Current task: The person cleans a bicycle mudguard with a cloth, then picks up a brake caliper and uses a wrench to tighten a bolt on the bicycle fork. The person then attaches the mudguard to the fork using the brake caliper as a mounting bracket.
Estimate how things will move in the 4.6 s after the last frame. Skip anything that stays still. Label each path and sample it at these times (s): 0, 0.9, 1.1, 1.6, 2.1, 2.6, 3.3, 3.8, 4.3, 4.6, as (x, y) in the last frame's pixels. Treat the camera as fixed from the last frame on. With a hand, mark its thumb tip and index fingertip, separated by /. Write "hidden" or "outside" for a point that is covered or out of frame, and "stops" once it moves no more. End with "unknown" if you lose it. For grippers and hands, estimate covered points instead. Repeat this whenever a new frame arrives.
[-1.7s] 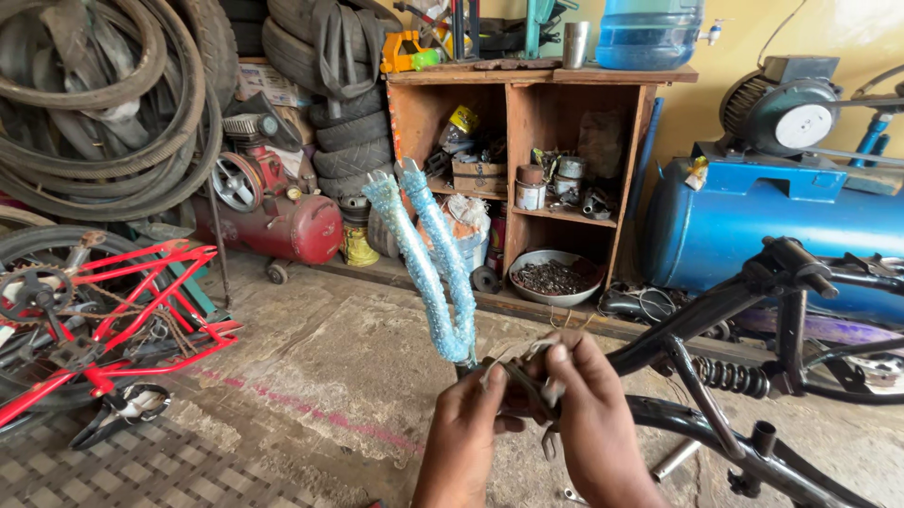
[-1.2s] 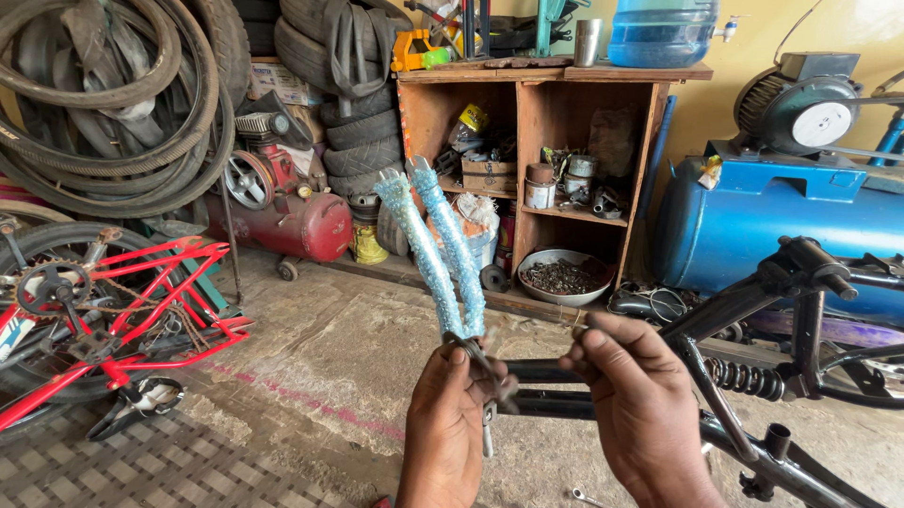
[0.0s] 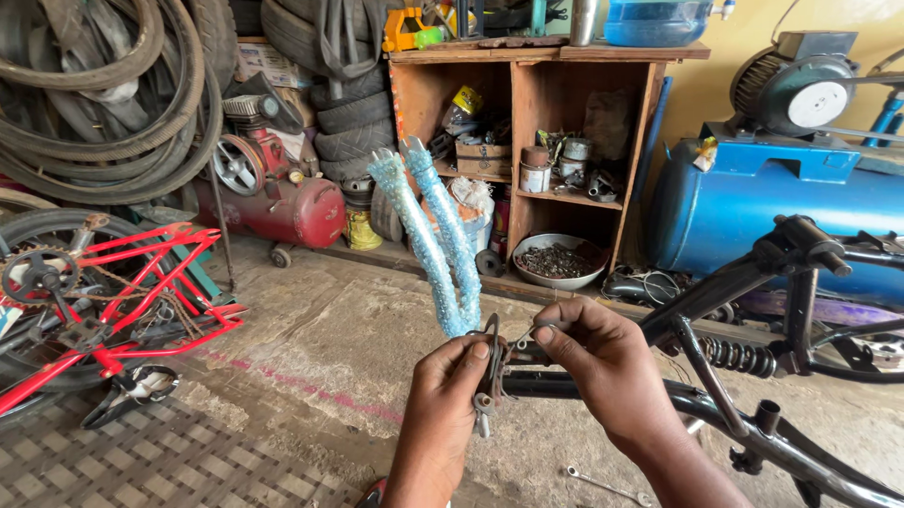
metal brake caliper: (494, 364) (504, 380) (502, 381) (515, 353) (513, 320) (498, 318) (491, 311) (497, 311) (493, 319) (496, 322)
left hand: (483, 343)/(503, 350) (496, 355)/(514, 362) (501, 351)/(513, 368) (522, 380)/(529, 346) (490, 324)/(506, 301) (465, 337)/(468, 287) (467, 333)/(446, 281) (486, 324)/(502, 324) (498, 327)/(488, 293) (504, 332)/(491, 290)
right hand: (543, 334)/(540, 329) (539, 346)/(535, 341) (541, 346)/(540, 339) (556, 340)/(549, 332) (563, 332)/(556, 325) (551, 336)/(550, 328) (544, 318)/(537, 306) (538, 323)/(532, 300) (525, 324)/(524, 346) (524, 323)/(513, 344)

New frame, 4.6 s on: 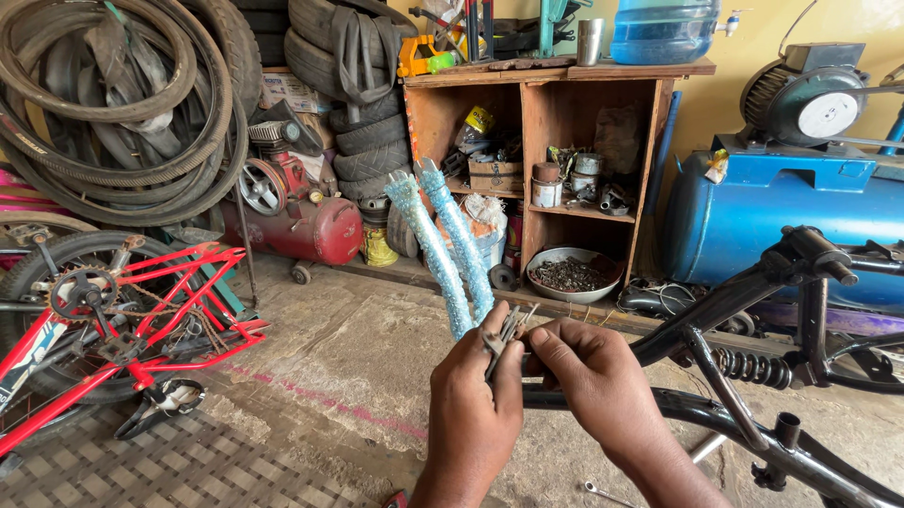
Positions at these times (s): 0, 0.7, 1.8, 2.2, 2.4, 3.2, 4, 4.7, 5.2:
metal brake caliper: (506, 336) (495, 343) (485, 363) (515, 358) (530, 343) (532, 347) (505, 349) (496, 351) (518, 351)
left hand: (513, 345)/(500, 305) (509, 347)/(502, 316) (499, 365)/(497, 375) (528, 388)/(513, 377) (534, 381)/(526, 361) (537, 380)/(540, 352) (510, 371)/(516, 360) (509, 363)/(502, 357) (524, 381)/(517, 357)
right hand: (534, 336)/(523, 357) (523, 356)/(517, 376) (511, 373)/(506, 364) (532, 341)/(533, 321) (551, 332)/(555, 320) (555, 329)/(541, 318) (535, 373)/(528, 367) (535, 372)/(521, 357) (535, 344)/(526, 354)

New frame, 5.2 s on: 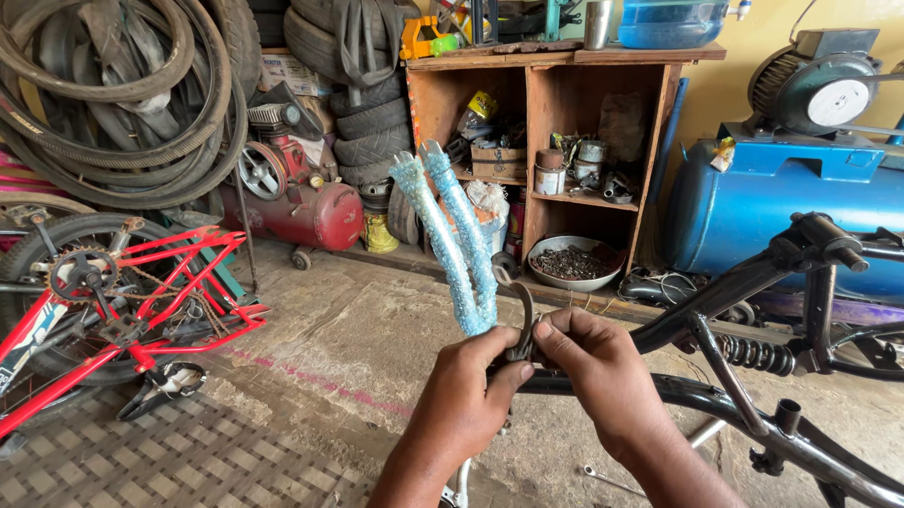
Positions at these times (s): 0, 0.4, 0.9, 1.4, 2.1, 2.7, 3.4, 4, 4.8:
metal brake caliper: (524, 336) (517, 343) (511, 358) (503, 353) outside outside outside (475, 288) (433, 317)
blue-handled pliers: hidden hidden hidden hidden outside outside outside (582, 312) (500, 294)
left hand: (530, 366)/(524, 341) (534, 360)/(533, 351) (504, 330)/(517, 341) (520, 341)/(525, 344) outside outside outside (473, 311)/(481, 285) (432, 317)/(444, 318)
right hand: (541, 329)/(531, 340) (538, 346)/(525, 317) (541, 343)/(530, 325) (594, 323)/(597, 301) outside outside outside (588, 392)/(585, 351) (546, 386)/(541, 358)

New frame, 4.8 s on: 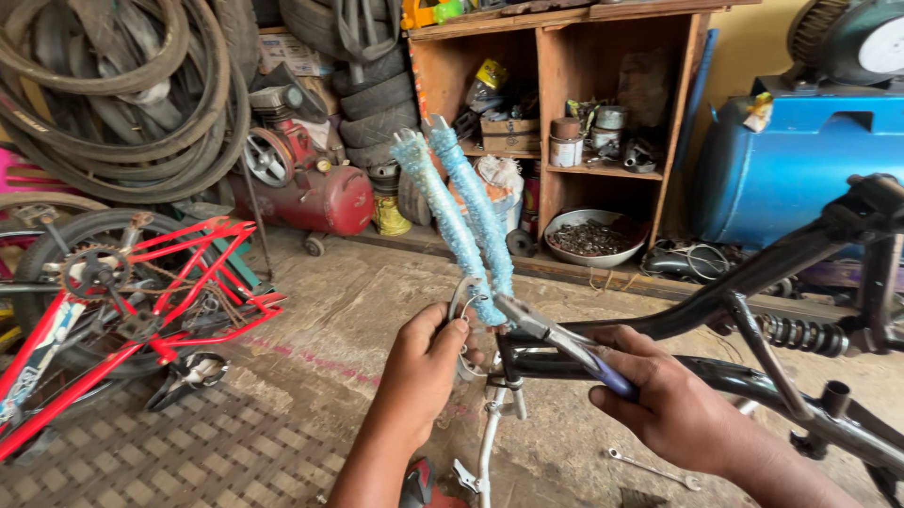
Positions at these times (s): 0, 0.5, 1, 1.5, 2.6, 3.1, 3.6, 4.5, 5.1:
metal brake caliper: (463, 322) (487, 299) (496, 300) (499, 308) (533, 334) (538, 339) (546, 346) (543, 354) (523, 344)
blue-handled pliers: (562, 343) (611, 373) (626, 379) (632, 377) (694, 390) (726, 417) (804, 435) (761, 413) (681, 396)
left hand: (462, 322)/(475, 323) (490, 317)/(495, 306) (499, 321)/(506, 309) (502, 321)/(513, 307) (535, 334)/(547, 325) (538, 351)/(553, 323) (546, 355)/(558, 333) (548, 352)/(556, 347) (523, 325)/(532, 328)
right hand: (592, 398)/(584, 366) (615, 429)/(612, 399) (620, 425)/(610, 395) (633, 421)/(632, 403) (680, 428)/(650, 391) (668, 452)/(659, 438) (692, 468)/(669, 460) (686, 445)/(671, 426) (662, 452)/(647, 409)

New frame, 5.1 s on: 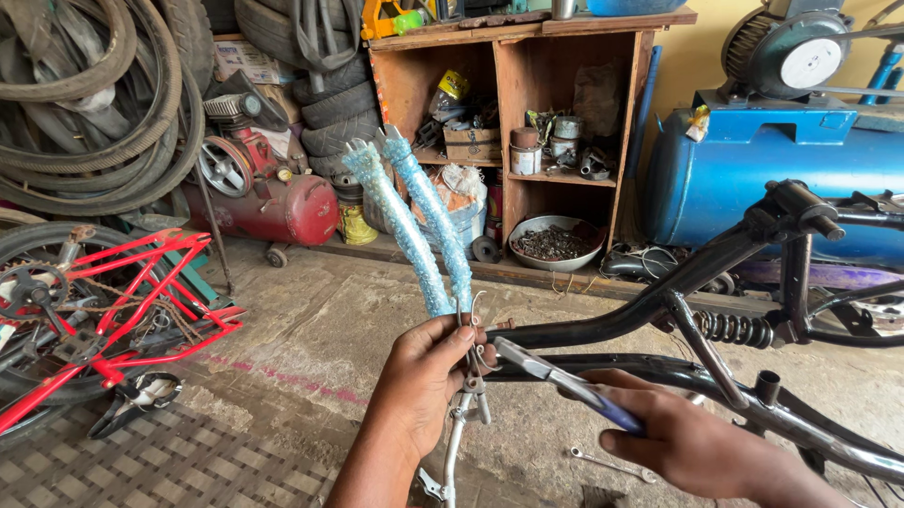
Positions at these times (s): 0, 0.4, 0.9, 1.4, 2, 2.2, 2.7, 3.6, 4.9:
metal brake caliper: (470, 347) (479, 348) (492, 352) (493, 355) (475, 339) (478, 337) (469, 336) (425, 342) (452, 338)
blue-handled pliers: (559, 378) (554, 377) (557, 378) (561, 376) (583, 362) (593, 313) hidden hidden hidden
left hand: (469, 329)/(479, 331) (476, 332)/(490, 333) (479, 332)/(495, 331) (486, 334)/(506, 333) (466, 319)/(483, 316) (462, 317)/(479, 313) (477, 341)/(481, 317) (429, 334)/(436, 316) (456, 339)/(465, 332)
right hand: (603, 442)/(591, 402) (584, 439)/(575, 386) (584, 436)/(585, 377) (592, 435)/(580, 377) (602, 422)/(589, 395) (589, 381)/(596, 371) (552, 460)/(566, 459) (500, 307)/(489, 339) (496, 336)/(486, 328)

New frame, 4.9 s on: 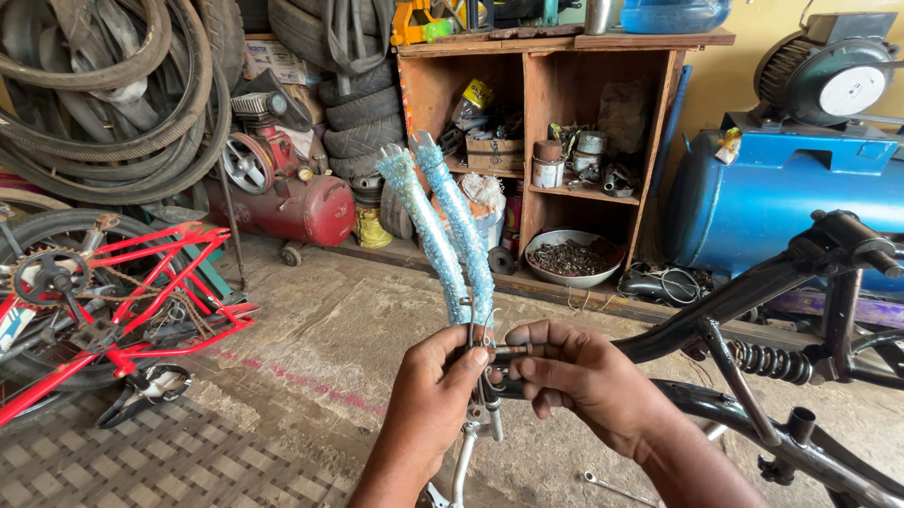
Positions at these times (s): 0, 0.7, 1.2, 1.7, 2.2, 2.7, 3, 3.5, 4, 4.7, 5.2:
metal brake caliper: (480, 353) (478, 354) (427, 364) (247, 423) (175, 435) (100, 413) (113, 384) (273, 312) (305, 311) (315, 314) (312, 314)
black and grey mudguard: hidden hidden outside outside outside (321, 405) (331, 279) (414, 292) (427, 292) (419, 333) (417, 354)
left hand: (486, 354)/(494, 347) (487, 356)/(496, 350) (433, 365)/(442, 354) (252, 421)/(263, 406) (180, 444)/(189, 432) (118, 419)/(129, 399) (123, 383)/(131, 362) (286, 329)/(285, 306) (318, 327)/(319, 304) (316, 334)/(313, 302) (305, 307)/(315, 275)
right hand: (528, 353)/(516, 344) (536, 346)/(523, 346) (505, 369)/(499, 380) outside/(373, 506) outside (356, 439)/(366, 406) (422, 237)/(429, 246) (494, 252)/(477, 282) (487, 257)/(470, 284) (461, 296)/(443, 339) (464, 325)/(423, 371)

